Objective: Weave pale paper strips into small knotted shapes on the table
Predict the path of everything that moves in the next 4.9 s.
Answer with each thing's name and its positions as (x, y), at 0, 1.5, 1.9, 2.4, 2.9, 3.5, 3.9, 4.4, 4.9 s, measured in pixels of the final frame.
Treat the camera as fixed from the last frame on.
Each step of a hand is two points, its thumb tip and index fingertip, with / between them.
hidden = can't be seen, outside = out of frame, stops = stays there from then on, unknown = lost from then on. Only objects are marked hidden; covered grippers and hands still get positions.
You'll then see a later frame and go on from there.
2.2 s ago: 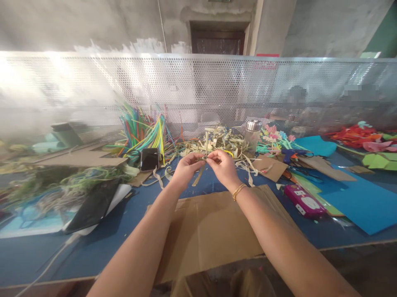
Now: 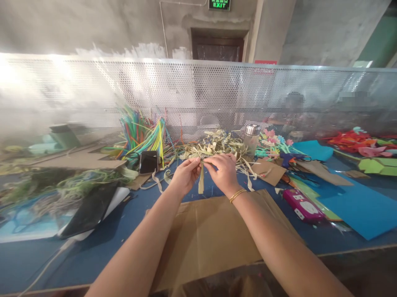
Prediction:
left hand: (201, 159)/(199, 161) (203, 161)/(198, 162) (205, 163)/(202, 160) (206, 166)/(204, 162) (206, 167)/(203, 157) (208, 163)/(208, 164) (206, 163)/(205, 158) (207, 163)/(205, 158) (198, 160)/(196, 160)

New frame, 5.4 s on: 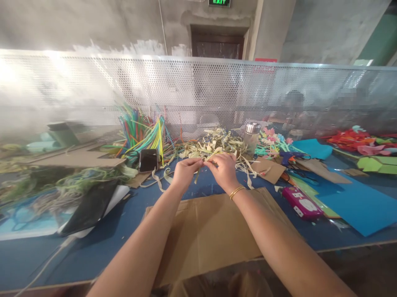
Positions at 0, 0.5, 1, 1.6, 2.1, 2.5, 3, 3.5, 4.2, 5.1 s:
left hand: (205, 162)/(204, 161) (205, 164)/(205, 161) (206, 162)/(203, 161) (197, 159)/(194, 160) (200, 161)/(196, 162) (204, 163)/(200, 163) (204, 163)/(200, 164) (205, 165)/(201, 164) stops

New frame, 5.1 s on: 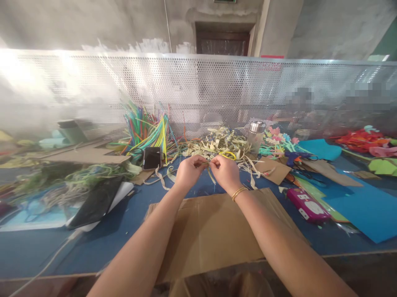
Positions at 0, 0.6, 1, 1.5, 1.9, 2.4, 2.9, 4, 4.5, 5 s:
left hand: (206, 166)/(207, 164) (204, 165)/(205, 163) (205, 167)/(207, 166) (205, 170)/(210, 169) (210, 174)/(212, 173) (216, 173)/(214, 169) (214, 168)/(215, 171) (212, 165)/(209, 167) (213, 167)/(211, 167) (216, 174)/(215, 172)
right hand: (212, 164)/(212, 165) (210, 163)/(208, 166) (211, 165)/(210, 160) (210, 165)/(209, 166) (213, 164)/(214, 168) (213, 159)/(215, 164) (214, 159)/(214, 163) (209, 162)/(214, 164) (215, 158)/(218, 161) (216, 154)/(219, 159)

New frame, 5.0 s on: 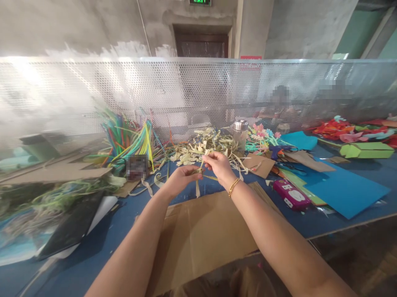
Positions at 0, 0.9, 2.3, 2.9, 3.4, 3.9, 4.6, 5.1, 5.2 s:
pale woven paper strips: (200, 172) (198, 171) (197, 170) (199, 176) (200, 177) (193, 167) (192, 170) (196, 169) (196, 169)
left hand: (204, 176)/(203, 174) (199, 171)/(194, 172) (200, 175)/(197, 173) (202, 174)/(203, 177) (205, 177)/(204, 183) (196, 166)/(192, 166) (194, 166)/(190, 165) (198, 167)/(196, 170) (198, 167)/(195, 171)
right hand: (202, 156)/(206, 161) (196, 170)/(198, 168) (202, 172)/(199, 170) (198, 170)/(199, 171) (199, 162)/(202, 166) (194, 167)/(199, 170) (195, 176)/(199, 179) (197, 162)/(198, 165) (198, 161)/(200, 166)

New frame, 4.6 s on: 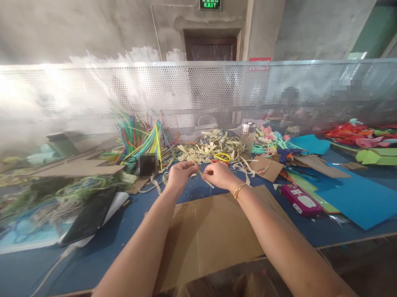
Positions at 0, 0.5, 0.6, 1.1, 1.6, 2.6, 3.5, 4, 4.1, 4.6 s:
left hand: (201, 167)/(197, 165) (205, 167)/(203, 171) (205, 168)/(202, 172) (202, 165)/(202, 170) (201, 167)/(202, 169) (202, 165)/(204, 165) (205, 170)/(207, 169) (206, 172)/(205, 173) (206, 173)/(206, 173) (203, 165)/(203, 165)
right hand: (202, 176)/(205, 179) (204, 163)/(205, 166) (205, 162)/(207, 167) (206, 162)/(212, 160) (202, 169)/(205, 169) (205, 164)/(207, 167) (203, 163)/(204, 163) (201, 166)/(203, 170) (200, 167)/(202, 171) (208, 158)/(209, 159)

